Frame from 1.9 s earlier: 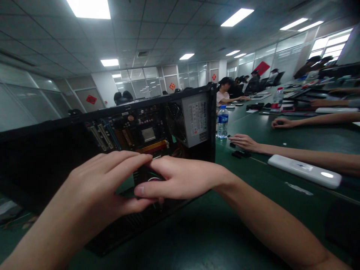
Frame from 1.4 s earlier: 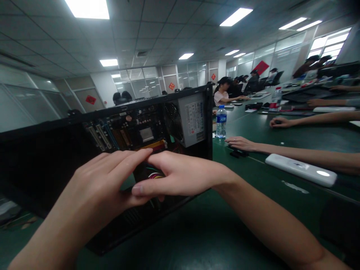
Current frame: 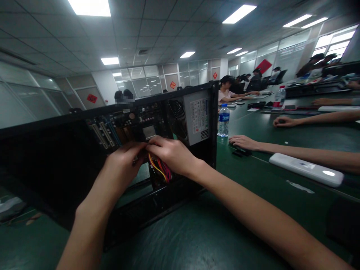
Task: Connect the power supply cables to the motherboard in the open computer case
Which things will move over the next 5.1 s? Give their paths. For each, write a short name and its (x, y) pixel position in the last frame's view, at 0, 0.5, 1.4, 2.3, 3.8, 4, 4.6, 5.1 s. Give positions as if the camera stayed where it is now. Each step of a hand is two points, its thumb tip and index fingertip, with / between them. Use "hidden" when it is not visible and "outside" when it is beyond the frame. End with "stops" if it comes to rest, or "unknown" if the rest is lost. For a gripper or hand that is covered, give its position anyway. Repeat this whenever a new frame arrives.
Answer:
multicolored power cable bundle with black connector: (155, 161) (155, 164) (157, 169) stops
left hand: (145, 154)/(149, 147) (149, 156)/(155, 149) (151, 165)/(153, 161) (152, 164)/(151, 177) (152, 163)/(153, 170) stops
right hand: (153, 152)/(146, 150) (160, 152)/(153, 152) (166, 161)/(163, 160) (165, 160)/(163, 159) (161, 159)/(158, 158) stops

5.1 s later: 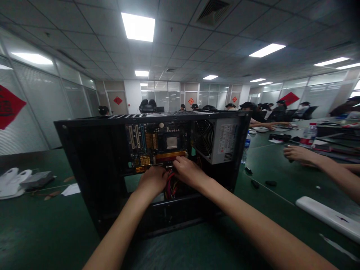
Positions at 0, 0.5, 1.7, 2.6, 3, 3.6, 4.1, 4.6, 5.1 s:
multicolored power cable bundle with black connector: (170, 179) (172, 178) (174, 175) (173, 174) (173, 174) (173, 175) (174, 177) (177, 180) (179, 185)
left hand: (168, 172)/(167, 178) (169, 172)/(167, 177) (168, 170)/(168, 170) (168, 168)/(165, 171) (168, 168)/(164, 172) (168, 168)/(164, 172) (171, 169)/(166, 169) (174, 170)/(170, 174) (175, 180)/(173, 183)
right hand: (176, 171)/(175, 168) (176, 168)/(175, 166) (181, 167)/(181, 168) (181, 167)/(181, 169) (181, 168)/(181, 169) (182, 167)/(181, 169) (179, 163)/(180, 165) (177, 160)/(178, 164) (172, 167)/(178, 171)

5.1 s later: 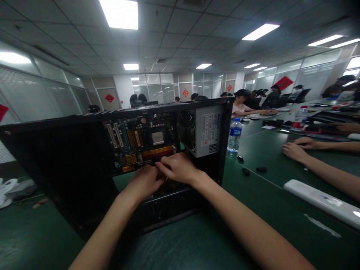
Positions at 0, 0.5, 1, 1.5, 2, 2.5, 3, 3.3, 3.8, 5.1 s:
multicolored power cable bundle with black connector: (166, 182) (165, 184) (162, 187) (162, 186) (163, 186) (154, 185) (162, 183) (159, 179) (155, 178) (148, 152)
left hand: (162, 177)/(161, 181) (162, 177)/(159, 183) (159, 178)/(162, 180) (159, 178)/(163, 180) (159, 174)/(162, 177) (148, 157)/(144, 169) (165, 165)/(162, 173) (161, 170)/(158, 178) (157, 184)/(160, 185) (139, 163)/(145, 154)
right hand: (157, 165)/(164, 169) (157, 167)/(164, 170) (158, 172)/(162, 174) (158, 172)/(162, 175) (157, 169)/(160, 171) (157, 186)/(157, 187) (160, 176)/(159, 180) (156, 156)/(163, 171) (156, 157)/(163, 171) (154, 147)/(150, 151)

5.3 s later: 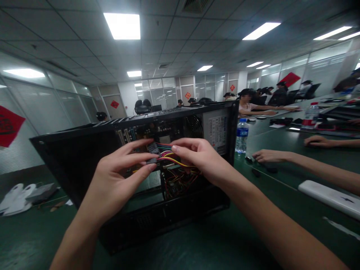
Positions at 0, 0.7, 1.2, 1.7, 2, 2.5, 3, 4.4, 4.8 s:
multicolored power cable bundle with black connector: (164, 154) (171, 161) (171, 161) (170, 162) (170, 162) (169, 170) (164, 175) (177, 179) (173, 175)
left hand: (156, 168)/(158, 158) (160, 171)/(161, 168) (163, 171)/(161, 153) (163, 170)/(162, 152) (164, 173)/(163, 152) (170, 184)/(165, 150) (167, 187)/(171, 153) (167, 171)/(166, 153) (163, 166)/(167, 158)
right hand: (169, 148)/(165, 149) (168, 156)/(163, 150) (167, 155)/(158, 147) (167, 154)/(160, 142) (165, 161)/(158, 145) (167, 177)/(150, 162) (163, 183)/(155, 179) (171, 172)/(161, 168) (169, 164)/(166, 162)

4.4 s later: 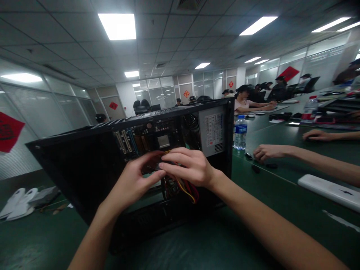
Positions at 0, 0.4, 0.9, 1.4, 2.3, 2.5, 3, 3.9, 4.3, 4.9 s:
left hand: (165, 171)/(164, 153) (161, 166)/(166, 158) (164, 172)/(168, 165) (165, 174)/(170, 169) (166, 172)/(169, 171) (168, 172)/(170, 170) (164, 171)/(165, 169) stops
right hand: (169, 172)/(159, 168) (167, 164)/(164, 162) (172, 170)/(170, 167) (175, 169)/(173, 168) (176, 169)/(172, 170) (176, 169)/(173, 169) (176, 167)/(174, 168) (177, 168)/(173, 169) (177, 169)/(173, 169) (174, 170)/(172, 171)

